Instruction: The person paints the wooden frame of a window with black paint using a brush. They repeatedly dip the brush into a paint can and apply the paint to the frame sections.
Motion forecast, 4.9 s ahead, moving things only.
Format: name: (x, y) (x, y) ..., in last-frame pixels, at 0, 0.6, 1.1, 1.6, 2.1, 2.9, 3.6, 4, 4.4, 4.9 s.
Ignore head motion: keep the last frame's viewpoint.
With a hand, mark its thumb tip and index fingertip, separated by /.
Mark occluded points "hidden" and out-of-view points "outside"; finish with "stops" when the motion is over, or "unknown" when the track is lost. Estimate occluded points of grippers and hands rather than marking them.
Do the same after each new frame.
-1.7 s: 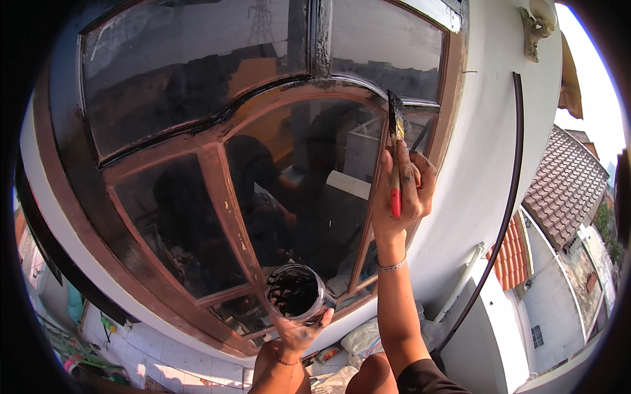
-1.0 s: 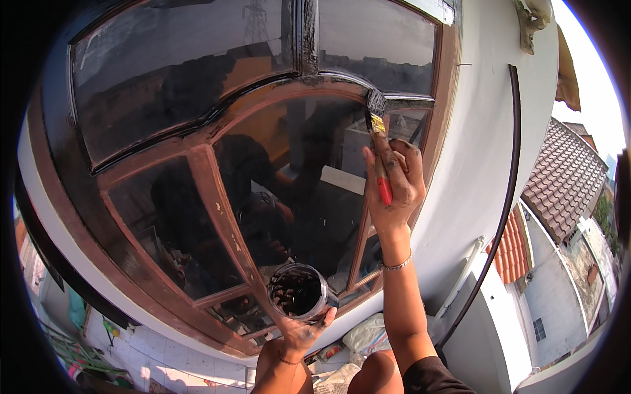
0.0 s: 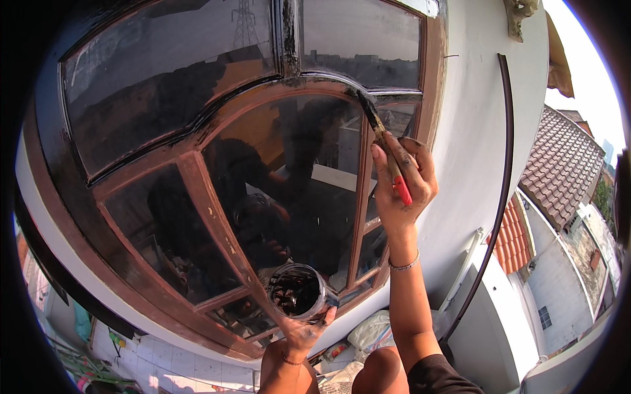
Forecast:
paintbrush with red-tipped wooden handle: (383, 141) (385, 136) (366, 134) (348, 133) (378, 116) (378, 122) (355, 297) (324, 300) stops
clear jar of black paint: (299, 293) (302, 293) (301, 291) (303, 290) (300, 290) (298, 290) (327, 300) (319, 300) (327, 301) (325, 298)
right hand: (373, 149)/(386, 132) (368, 142)/(383, 127) (356, 136)/(366, 122) (342, 135)/(354, 119) (413, 121)/(393, 118) (394, 122)/(387, 124) (365, 325)/(383, 289) (344, 313)/(327, 293) (340, 312)/(331, 298) (327, 306)/(333, 292)

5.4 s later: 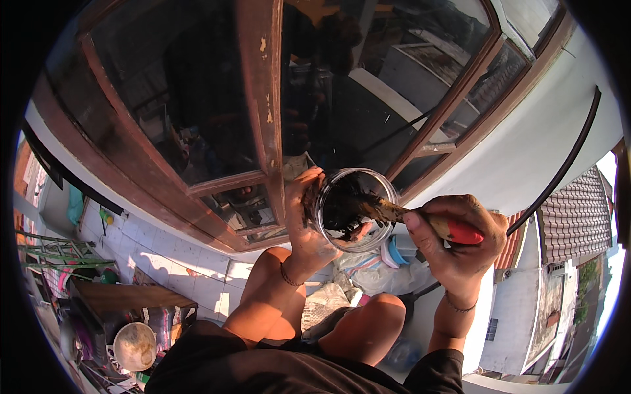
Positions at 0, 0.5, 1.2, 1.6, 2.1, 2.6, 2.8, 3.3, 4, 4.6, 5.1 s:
paintbrush with red-tipped wooden handle: (399, 215) (406, 213) (398, 217) (409, 213) (413, 199) (418, 179) (450, 159) outside outside (285, 17) (528, 26)
clear jar of black paint: (354, 209) (356, 206) (358, 204) (357, 202) (355, 200) (337, 191) (342, 191) (346, 193) (339, 193) (329, 204) (335, 191)
left hand: (371, 229)/(319, 174) (366, 226)/(318, 174) (371, 224)/(321, 173) (372, 221)/(319, 172) (372, 223)/(322, 175) (357, 218)/(315, 176) (363, 219)/(314, 171) (365, 222)/(318, 176) (361, 220)/(312, 176) (364, 222)/(309, 174) (350, 214)/(317, 180)
right hand: (405, 215)/(425, 210) (419, 200)/(437, 203) (398, 224)/(419, 218) (414, 218)/(433, 213) (431, 188)/(432, 197) (449, 179)/(437, 176) (488, 170)/(477, 166) (524, 8)/(514, 9) outside (287, 42)/(302, 23) (548, 44)/(539, 45)

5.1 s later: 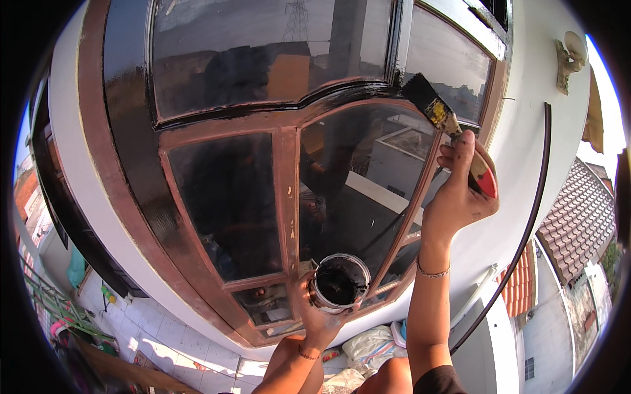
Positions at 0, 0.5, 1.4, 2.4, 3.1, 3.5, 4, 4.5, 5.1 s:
paintbrush with red-tipped wooden handle: (449, 126) (436, 125) (469, 156) (409, 144) (424, 142) (390, 148) (432, 147) (398, 147) (401, 175)
clear jar of black paint: (340, 283) (339, 284) (336, 284) (334, 283) (339, 284) (334, 282) (331, 283) (330, 283) (319, 280)
left hand: (354, 298)/(325, 276) (355, 303)/(319, 275) (310, 287)/(314, 271) (327, 292)/(309, 269) (335, 298)/(319, 271) (324, 295)/(318, 269) (325, 296)/(315, 271) (339, 300)/(312, 270) (341, 299)/(298, 270)
right hand: (462, 134)/(460, 134) (459, 135)/(452, 134) (468, 161)/(476, 160) (408, 155)/(423, 146) (426, 152)/(434, 147) (389, 160)/(401, 154) (427, 157)/(440, 153) (386, 161)/(402, 152) (418, 202)/(419, 184)

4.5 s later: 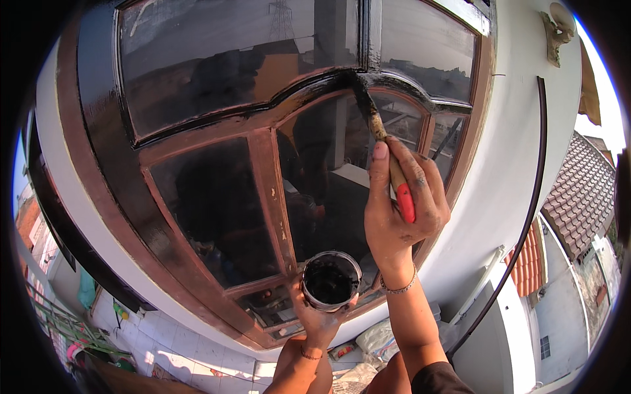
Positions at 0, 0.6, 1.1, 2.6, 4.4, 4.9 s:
paintbrush with red-tipped wooden handle: (381, 136) (386, 166) (433, 157) (383, 148) (368, 156) (380, 144)
clear jar of black paint: (331, 281) (320, 279) (296, 325) (283, 335) (291, 335) (291, 332)
left hand: (341, 298)/(312, 269) (344, 296)/(298, 270) (325, 330)/(282, 302) (318, 341)/(276, 320) (327, 341)/(288, 318) (329, 343)/(290, 320)
right hand: (369, 152)/(385, 141) (407, 193)/(408, 173) (469, 196)/(448, 169) (393, 186)/(393, 156) (382, 189)/(378, 160) (386, 173)/(383, 146)

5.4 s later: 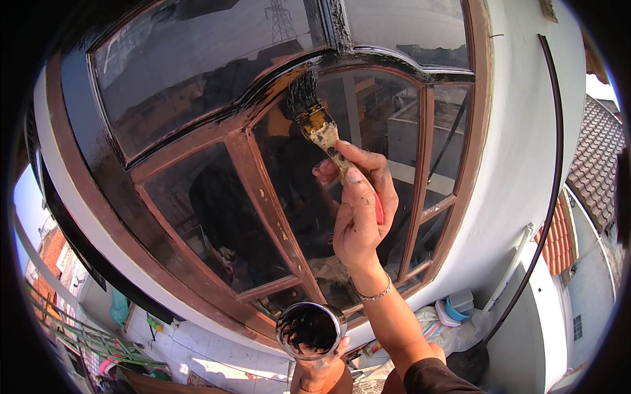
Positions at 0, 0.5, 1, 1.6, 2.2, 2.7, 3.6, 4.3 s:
paintbrush with red-tipped wooden handle: (328, 141) (388, 128) (336, 129) (357, 140) (303, 159) (302, 175) (343, 142) (343, 138)
clear jar of black paint: (311, 332) (309, 333) (308, 335) (309, 334) (310, 333) (312, 333) (298, 343) (299, 345)
left hand: (350, 344)/(310, 322) (342, 339)/(314, 324) (343, 342)/(316, 326) (342, 339)/(318, 326) (346, 342)/(322, 325) (345, 343)/(325, 326) (342, 355)/(318, 339) (345, 358)/(320, 340)
right hand: (361, 172)/(347, 142) (384, 164)/(380, 134) (358, 162)/(349, 132) (378, 176)/(363, 145) (330, 185)/(315, 160) (333, 203)/(316, 179) (350, 183)/(342, 158) (349, 177)/(338, 156)

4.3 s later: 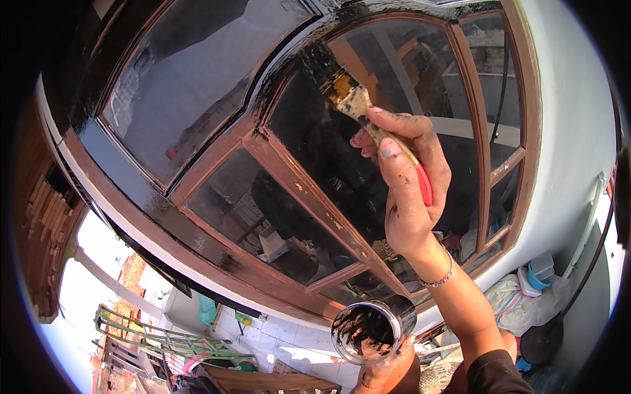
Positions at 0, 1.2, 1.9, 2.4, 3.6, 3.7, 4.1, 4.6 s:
paintbrush with red-tipped wooden handle: (360, 110) (349, 129) (295, 177) (325, 136) (300, 174) (327, 157) (341, 139) (439, 54)
clear jar of black paint: (371, 332) (372, 334) (373, 333) (373, 332) (376, 331) (376, 331) (378, 329) (381, 324)
right hand: (377, 154)/(361, 131) (370, 172)/(353, 145) (310, 219)/(297, 194) (323, 203)/(303, 175) (324, 210)/(315, 182) (332, 203)/(327, 172) (333, 199)/(328, 167) (454, 92)/(444, 63)

